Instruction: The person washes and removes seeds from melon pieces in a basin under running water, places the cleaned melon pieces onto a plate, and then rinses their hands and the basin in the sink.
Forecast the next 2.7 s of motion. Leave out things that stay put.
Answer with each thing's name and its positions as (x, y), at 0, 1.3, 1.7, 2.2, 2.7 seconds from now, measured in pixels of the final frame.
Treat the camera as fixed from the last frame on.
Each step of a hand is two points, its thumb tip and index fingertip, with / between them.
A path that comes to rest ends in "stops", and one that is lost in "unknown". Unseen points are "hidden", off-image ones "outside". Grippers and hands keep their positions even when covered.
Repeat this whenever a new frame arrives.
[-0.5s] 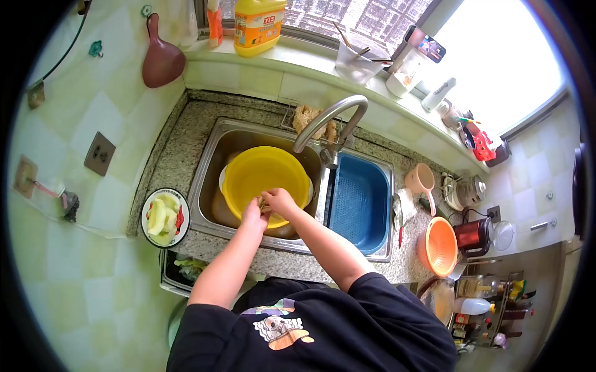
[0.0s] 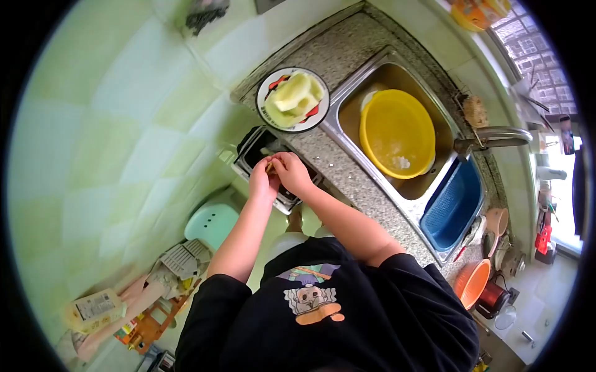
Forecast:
left hand: (267, 156)/(272, 156) (439, 136)/(442, 142) (424, 119)/(434, 123) (413, 129)/(417, 132) (407, 144)/(406, 133)
right hand: (276, 160)/(277, 156) (457, 153)/(463, 148) (434, 120)/(429, 117) (428, 132)/(423, 129) (439, 145)/(440, 142)

